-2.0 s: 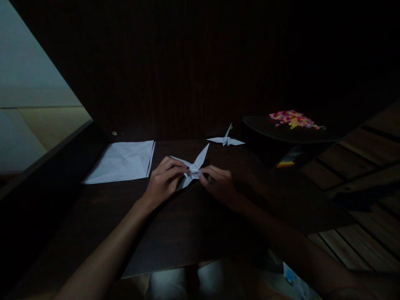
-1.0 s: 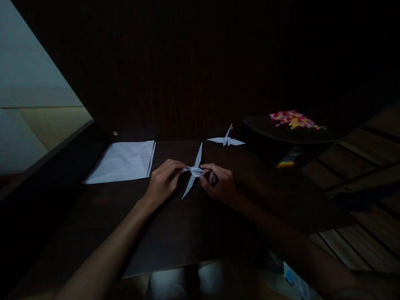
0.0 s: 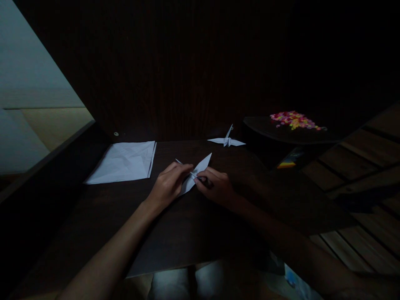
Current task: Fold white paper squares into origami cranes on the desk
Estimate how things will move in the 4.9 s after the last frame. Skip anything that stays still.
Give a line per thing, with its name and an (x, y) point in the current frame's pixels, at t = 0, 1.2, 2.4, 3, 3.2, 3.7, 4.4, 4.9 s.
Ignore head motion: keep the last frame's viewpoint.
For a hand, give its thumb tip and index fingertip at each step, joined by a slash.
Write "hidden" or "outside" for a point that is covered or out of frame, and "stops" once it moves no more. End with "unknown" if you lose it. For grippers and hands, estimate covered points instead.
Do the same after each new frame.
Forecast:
white origami crane: (194, 176) (196, 143) (200, 141) (201, 141) (205, 140) stops
left hand: (187, 176)/(194, 168) (182, 173)/(187, 166) (185, 173)/(189, 167) (186, 174)/(190, 169) (184, 173)/(188, 167) (161, 163)/(160, 158) (151, 163)/(139, 162) (148, 161)/(145, 164)
right hand: (196, 180)/(196, 178) (205, 146)/(205, 148) (206, 148)/(208, 145) (211, 146)/(210, 146) (209, 149)/(208, 149) (205, 163)/(212, 171) (203, 163)/(210, 172) (202, 165)/(209, 173)

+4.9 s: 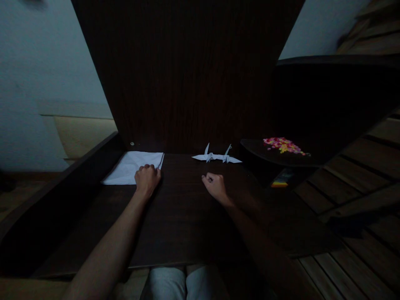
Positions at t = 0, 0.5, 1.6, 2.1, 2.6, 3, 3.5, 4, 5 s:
white paper square: (136, 167) (132, 165) (178, 184) (192, 179) (193, 180) (195, 179) (197, 180) (193, 185) (194, 181)
left hand: (157, 169)/(153, 171) (157, 164)/(156, 165) (198, 189)/(199, 189) (168, 163)/(165, 158) (176, 173)/(172, 167) (179, 173)/(177, 170) (184, 176)/(181, 171) (187, 176)/(185, 171) (187, 177)/(186, 172)
right hand: (203, 176)/(209, 184) (203, 175)/(209, 184) (195, 179)/(195, 180) (210, 175)/(210, 172) (210, 176)/(209, 174) (212, 175)/(210, 173) (219, 168)/(207, 177) (201, 188)/(198, 180) (202, 183)/(202, 179)

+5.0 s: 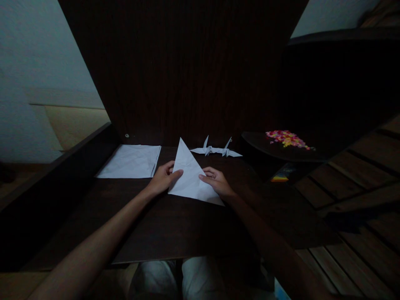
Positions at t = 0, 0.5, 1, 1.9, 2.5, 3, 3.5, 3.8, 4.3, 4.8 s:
white paper square: (190, 177) (189, 175) (193, 177) (196, 181) (182, 169) (193, 168) (188, 171) (194, 175) (195, 179) (198, 176)
left hand: (184, 171)/(184, 166) (179, 167)/(173, 150) (188, 180)/(188, 159) (193, 186)/(196, 171) (180, 166)/(189, 172) (187, 169)/(192, 171) (189, 175)/(189, 169) (192, 176)/(193, 178) (188, 180)/(187, 182) (187, 179)/(192, 173)
right hand: (199, 177)/(200, 173) (198, 185)/(196, 174) (198, 185)/(194, 178) (201, 189)/(195, 184) (224, 166)/(184, 179) (221, 170)/(186, 179) (197, 178)/(195, 180) (195, 179)/(196, 178) (199, 178)/(197, 176) (202, 175)/(202, 172)

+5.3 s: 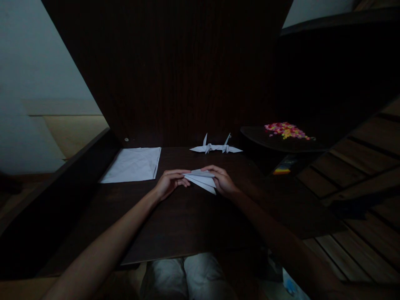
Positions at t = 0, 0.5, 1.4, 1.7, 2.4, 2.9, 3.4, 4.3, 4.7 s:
white paper square: (202, 179) (198, 180) (190, 174) (190, 178) (192, 178) (195, 179) (199, 178) (199, 173) (197, 171)
left hand: (184, 177)/(190, 173) (190, 176)/(186, 174) (190, 174)/(190, 175) (191, 173)/(193, 178) (195, 174)/(194, 176) (198, 176)/(197, 177) (201, 184)/(200, 174) (198, 185)/(198, 173) (195, 182)/(194, 173)
right hand: (207, 173)/(203, 171) (203, 174)/(199, 173) (198, 177)/(199, 179) (196, 181)/(198, 182) (202, 171)/(200, 177) (199, 172)/(202, 187) (210, 163)/(206, 180) stops

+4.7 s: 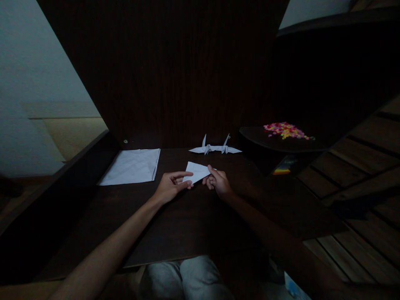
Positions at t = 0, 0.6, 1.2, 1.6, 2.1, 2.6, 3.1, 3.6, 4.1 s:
left hand: (194, 184)/(193, 174) (190, 179)/(185, 170) (185, 174)/(183, 162) (183, 169)/(187, 172) (188, 174)/(187, 175) (190, 177)/(188, 163) (188, 176)/(189, 164) (186, 175)/(189, 166) (186, 177)/(186, 176)
right hand: (208, 165)/(205, 179) (208, 166)/(204, 173) (205, 174)/(202, 176) (205, 171)/(198, 172) (201, 184)/(200, 181) (199, 181)/(198, 184) (202, 177)/(205, 180) (203, 177)/(205, 179) (204, 171)/(206, 176)

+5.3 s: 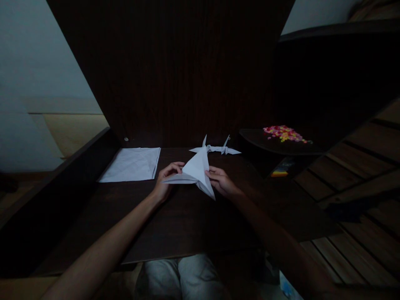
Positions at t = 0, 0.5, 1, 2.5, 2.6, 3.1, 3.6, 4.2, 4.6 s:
white paper square: (196, 173) (199, 181) (203, 177) (191, 166) (191, 166) (193, 170) (194, 176) (189, 175) (188, 175)
left hand: (180, 174)/(179, 175) (183, 181)/(190, 182) (199, 205)/(198, 171) (168, 159)/(177, 164) (169, 159)/(177, 164) (183, 173)/(180, 166) (181, 172)/(182, 174) (177, 166)/(172, 161) (174, 163)/(170, 163)
right hand: (204, 173)/(201, 172) (207, 172)/(206, 171) (208, 169)/(211, 172) (208, 169)/(207, 167) (205, 172)/(205, 172) (201, 179)/(203, 178) (200, 180)/(200, 177) (201, 184)/(203, 184) (203, 182)/(201, 181)

